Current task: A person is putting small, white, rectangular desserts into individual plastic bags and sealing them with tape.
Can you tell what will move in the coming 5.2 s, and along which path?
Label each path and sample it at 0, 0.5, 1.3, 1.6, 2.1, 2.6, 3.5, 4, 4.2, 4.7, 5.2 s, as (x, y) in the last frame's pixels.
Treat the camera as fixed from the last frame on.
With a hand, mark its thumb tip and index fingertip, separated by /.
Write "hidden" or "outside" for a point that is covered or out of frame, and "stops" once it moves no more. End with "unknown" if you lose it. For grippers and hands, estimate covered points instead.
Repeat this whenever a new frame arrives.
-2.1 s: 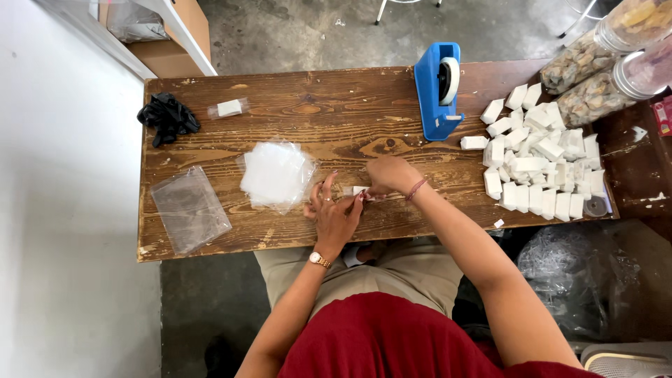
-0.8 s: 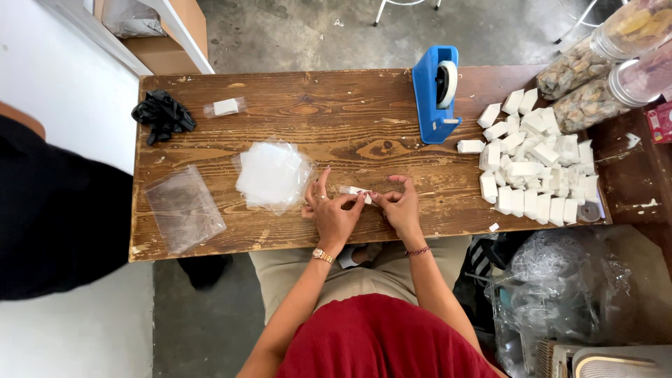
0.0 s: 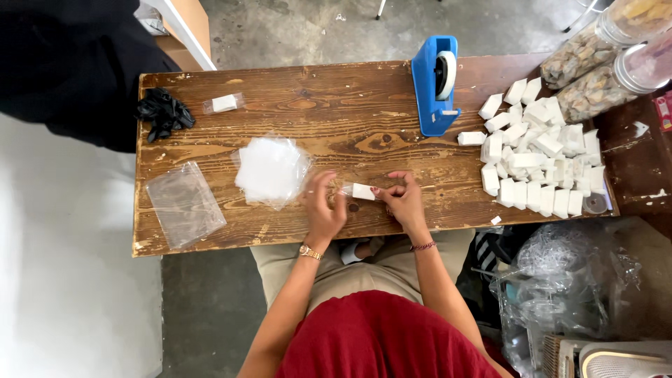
white dessert in clear wrap: (362, 191) (357, 194) (231, 121) (222, 117) stops
crumpled black gloves: (164, 112) (164, 112) (164, 112) (164, 112) (149, 104) (145, 100) (150, 107) stops
small clear plastic wrapper: hidden hidden hidden hidden hidden hidden hidden hidden (297, 177) (358, 189) (363, 208)
left hand: (330, 188)/(333, 179) (361, 203)/(355, 175) (229, 129)/(220, 104) (228, 123)/(210, 100) (165, 126)/(164, 108) (154, 127)/(160, 110) (296, 187)/(271, 166) (277, 182)/(269, 167) (289, 185)/(274, 166) (355, 204)/(345, 181) (360, 239)/(366, 236)
right hand: (376, 190)/(391, 178) (387, 182)/(389, 181) (387, 188)/(386, 186) (387, 187)/(386, 187) (387, 187)/(386, 187) (387, 186)/(385, 185) (387, 189)/(385, 188) (385, 187)/(384, 187) (375, 186)/(377, 183) (371, 195)/(371, 190) (463, 163)/(463, 157)

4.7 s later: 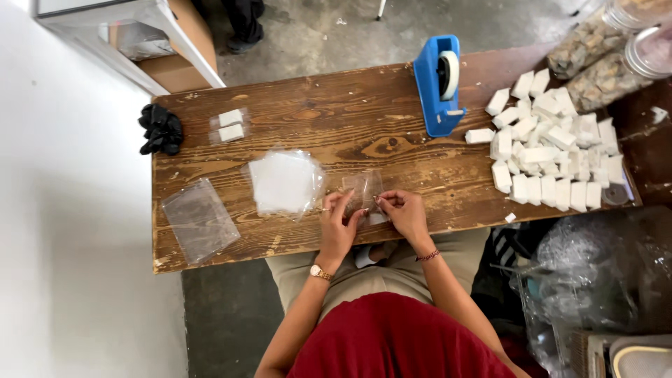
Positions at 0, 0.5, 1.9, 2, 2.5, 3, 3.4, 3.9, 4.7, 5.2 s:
small clear plastic wrapper: (364, 195) (371, 214) (367, 212) (367, 212) (366, 210) (367, 203) stops
white rectangular dessert: (479, 135) (479, 135) (372, 203) (367, 211) stops
left hand: (362, 211)/(351, 189) (370, 245)/(375, 242) (373, 239)/(373, 235) (371, 239)/(372, 236) (371, 236)/(360, 214) (365, 211)/(368, 210) (367, 202)/(366, 192) (364, 200)/(366, 201) (365, 200)/(357, 188) (364, 205)/(362, 203)
right hand: (379, 201)/(378, 196) (469, 163)/(469, 158) (379, 204)/(382, 199) (375, 212)/(377, 209) (374, 220)/(377, 218) (375, 214)/(376, 212) (378, 206)/(394, 188) (381, 200)/(394, 188) (371, 217)/(371, 201) (374, 218)/(372, 203)

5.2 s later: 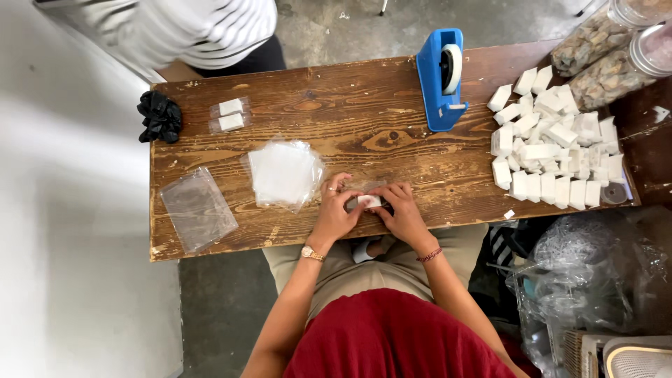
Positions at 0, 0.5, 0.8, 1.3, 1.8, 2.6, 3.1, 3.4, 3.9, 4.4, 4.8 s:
small clear plastic wrapper: (368, 194) (366, 199) (362, 211) (365, 235) (366, 209) (367, 193) stops
white rectangular dessert: (369, 201) (368, 203) (365, 214) (367, 234) (368, 208) (368, 193) (365, 195) stops
strip of clear tape: hidden hidden hidden hidden hidden hidden hidden hidden (452, 99) (451, 125) (451, 121)
left hand: (363, 196)/(360, 195) (372, 218)/(350, 194) (361, 224)/(370, 229) (364, 221)/(363, 225) (368, 206)/(368, 201) (360, 203)/(362, 192) (363, 204)/(362, 195) (363, 203)/(360, 197) (363, 203)/(361, 198) (360, 203)/(360, 196) (357, 200)/(357, 196)
right hand: (372, 210)/(370, 194) (372, 213)/(369, 197) (369, 224)/(368, 208) (370, 239)/(367, 227) (370, 218)/(382, 180) (371, 200)/(373, 190) (373, 199)/(369, 196) (417, 146)/(424, 130) (458, 96)/(461, 100) (446, 140)/(447, 142) (454, 128)/(454, 132)

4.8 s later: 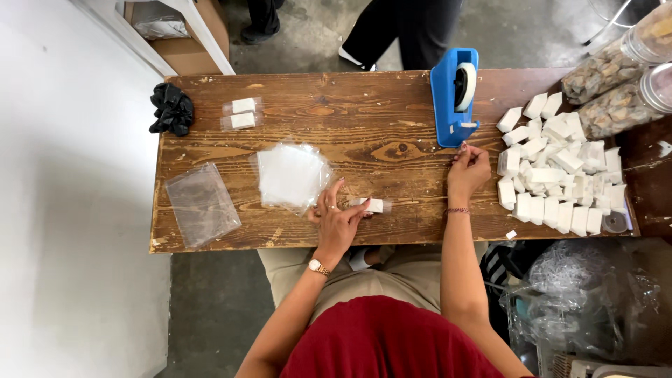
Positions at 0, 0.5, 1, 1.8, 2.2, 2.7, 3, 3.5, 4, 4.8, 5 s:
small clear plastic wrapper: (374, 205) (373, 205) (369, 207) (369, 207) (371, 206) (372, 206) (370, 205) (372, 207) (375, 206) (306, 162) (260, 140)
white rectangular dessert: (372, 205) (372, 205) (369, 207) (371, 207) (372, 206) (371, 206) (372, 205) (372, 207) (375, 206) (306, 162) (260, 140)
strip of clear tape: (464, 138) (459, 160) (369, 199) (375, 206) hidden hidden hidden hidden hidden hidden hidden
left hand: (365, 209)/(366, 205) (369, 211)/(368, 204) (376, 222)/(365, 206) (363, 208)/(361, 216) (364, 208)/(363, 211) (377, 218)/(368, 205) (381, 214)/(370, 205) (362, 202)/(356, 202) (376, 216)/(370, 184) (303, 172)/(303, 155) (260, 148)/(259, 133)
right hand: (467, 145)/(466, 149) (464, 159)/(461, 161) (365, 184)/(372, 209) (376, 203)/(388, 210) (379, 204)/(389, 201) (390, 190)/(401, 203) (389, 208)/(398, 190) (385, 203)/(397, 190) (387, 203)/(397, 195) (405, 202)/(403, 198) (404, 203)/(403, 199)

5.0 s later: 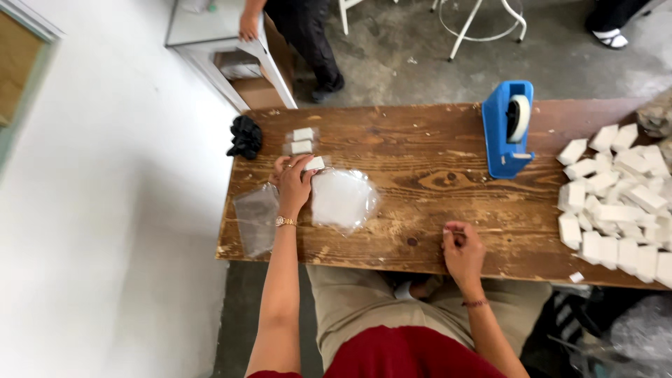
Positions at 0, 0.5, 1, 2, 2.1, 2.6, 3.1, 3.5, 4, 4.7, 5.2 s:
small clear plastic wrapper: (314, 164) (301, 154) stops
white rectangular dessert: (314, 164) (301, 154) stops
small clear plastic wrapper: hidden hidden hidden hidden hidden (361, 203) (397, 222) (404, 228) (410, 235) (408, 256) (409, 277)
small clear plastic wrapper: hidden hidden hidden hidden hidden (361, 203) (398, 222) (405, 228) (408, 235) (408, 256) (407, 277)
left hand: (314, 171)/(314, 158) (298, 157)/(302, 144) (342, 200)/(340, 188) (342, 193)/(345, 196) (349, 196)/(349, 197) (348, 195)/(348, 193) (394, 221)/(390, 213) (394, 221)/(396, 220) (394, 226)/(397, 223) (392, 231)/(388, 204) (419, 238)/(408, 256)
right hand: (449, 230)/(448, 226) (449, 231)/(448, 228) (447, 231)/(445, 226) (444, 229)/(443, 225) (442, 230)/(440, 225) (432, 232)/(430, 225) (410, 214)/(408, 209) (412, 225)/(416, 225) (419, 221)/(438, 200) (417, 231)/(417, 234) (410, 246)/(415, 250)

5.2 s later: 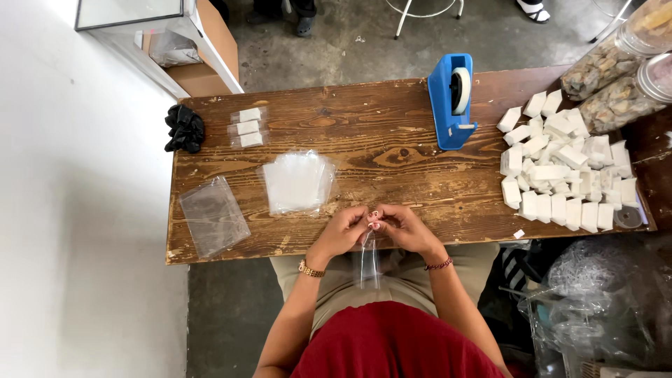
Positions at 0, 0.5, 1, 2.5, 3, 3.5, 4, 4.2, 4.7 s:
small clear plastic wrapper: (370, 255) (376, 246) (400, 210) (381, 200) (377, 206) (382, 224) (384, 217) stops
small clear plastic wrapper: (366, 255) (369, 247) (325, 217) (315, 174) hidden hidden hidden hidden hidden
white rectangular dessert: (511, 161) (511, 161) (511, 161) (508, 164) (490, 158) (411, 182) (408, 185) (398, 192) (382, 214)
left hand: (375, 216)/(366, 235) (361, 198)/(361, 217) (302, 181)/(308, 192) (322, 175)/(320, 166) (383, 253)/(380, 230) (375, 249)/(381, 245) (377, 241)/(381, 238) (377, 241)/(381, 237) (376, 238)/(371, 233)
right hand: (367, 225)/(372, 228) (367, 210)/(367, 215) (419, 175)/(418, 182) (500, 171)/(516, 159) (482, 172)/(502, 163) (418, 191)/(430, 183) (417, 193)/(418, 183) (414, 200)/(411, 191) (394, 223)/(391, 218)

